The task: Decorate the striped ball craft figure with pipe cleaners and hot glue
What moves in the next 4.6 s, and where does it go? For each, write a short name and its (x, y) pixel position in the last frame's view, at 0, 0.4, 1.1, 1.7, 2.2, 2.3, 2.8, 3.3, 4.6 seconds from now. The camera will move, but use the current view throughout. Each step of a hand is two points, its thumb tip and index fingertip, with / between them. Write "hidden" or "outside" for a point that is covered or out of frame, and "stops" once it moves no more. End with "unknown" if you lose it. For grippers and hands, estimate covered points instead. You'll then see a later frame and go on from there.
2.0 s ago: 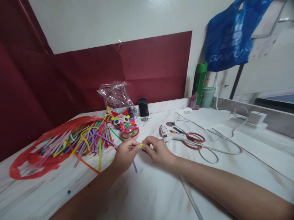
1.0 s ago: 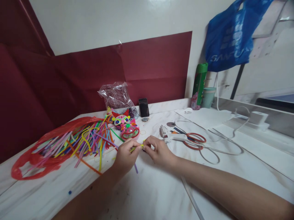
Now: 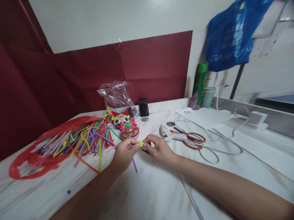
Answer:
yellow pipe cleaner: (142, 144) (141, 144) (141, 147) (141, 145) (141, 147) (141, 147) (141, 145) (142, 149) (142, 151)
left hand: (139, 145)/(139, 147) (139, 146)/(139, 148) (138, 147)/(140, 152) (139, 146)/(141, 149) (138, 147)/(140, 151) (138, 147)/(140, 150) (139, 146)/(139, 148) (138, 149)/(139, 153) (139, 151)/(140, 156)
right hand: (145, 145)/(146, 149) (143, 144)/(144, 147) (145, 147)/(145, 152) (144, 146)/(147, 151) (143, 147)/(145, 152) (144, 147)/(146, 152) (142, 145)/(144, 149) (144, 149)/(145, 153) (145, 151)/(144, 154)

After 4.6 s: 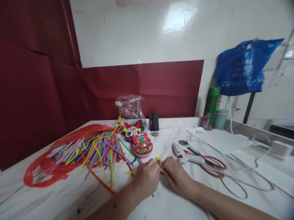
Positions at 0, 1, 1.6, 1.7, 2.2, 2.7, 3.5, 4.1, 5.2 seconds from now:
yellow pipe cleaner: (160, 170) (159, 170) (161, 168) (160, 168) (161, 165) (160, 165) (161, 163) (163, 162) (163, 162)
left hand: (157, 169)/(158, 175) (155, 168)/(157, 173) (157, 167)/(158, 173) (157, 167)/(159, 173) (158, 164)/(158, 168) (157, 164)/(159, 170) (157, 163)/(158, 168) (159, 162)/(160, 167) (160, 163)/(160, 169)
right hand: (164, 169)/(163, 174) (164, 169)/(162, 173) (164, 168)/(163, 172) (165, 168)/(163, 172) (164, 165)/(165, 170) (164, 165)/(164, 168) (163, 164)/(163, 166) (166, 162)/(167, 167) (166, 161)/(167, 167)

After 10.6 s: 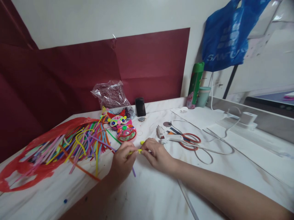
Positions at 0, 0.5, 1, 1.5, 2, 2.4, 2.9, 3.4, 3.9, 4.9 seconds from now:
left hand: (136, 151)/(138, 154) (138, 152)/(140, 154) (135, 153)/(138, 157) (136, 153)/(140, 156) (137, 151)/(138, 155) (136, 155)/(138, 160) (137, 152)/(139, 154) (138, 152)/(138, 155) stops

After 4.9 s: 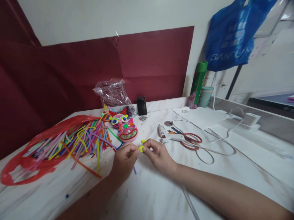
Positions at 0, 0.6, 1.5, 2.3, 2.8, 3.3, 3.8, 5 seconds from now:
yellow pipe cleaner: (141, 149) (141, 153) (140, 148) (142, 149) (140, 149) (143, 148) (154, 129) (145, 157)
left hand: (138, 149)/(138, 154) (137, 153)/(140, 158) (136, 150)/(137, 155) (139, 149)/(139, 154) (136, 150)/(137, 155) (137, 146)/(138, 150) (136, 144)/(136, 147) (143, 154)/(145, 154)
right hand: (143, 147)/(144, 151) (142, 153)/(143, 157) (142, 150)/(142, 152) (143, 147)/(145, 152) (142, 152)/(141, 150) (143, 147)/(145, 152) (155, 129)/(159, 134) (147, 156)/(149, 162)

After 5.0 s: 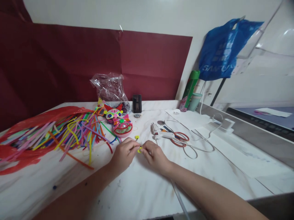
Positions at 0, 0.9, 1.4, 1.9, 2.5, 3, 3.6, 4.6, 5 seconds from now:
left hand: (138, 147)/(140, 148) (135, 146)/(136, 150) (137, 150)/(137, 156) (138, 147)/(136, 152) (138, 147)/(138, 151) (138, 147)/(138, 151) (138, 149)/(141, 152) (139, 147)/(140, 151) (138, 147)/(137, 151)
right hand: (142, 149)/(143, 154) (140, 150)/(140, 147) (141, 151)/(141, 155) (143, 148)/(142, 151) (143, 147)/(145, 151) (143, 146)/(145, 151) (142, 152)/(144, 157) (144, 146)/(145, 151) (142, 147)/(142, 149)

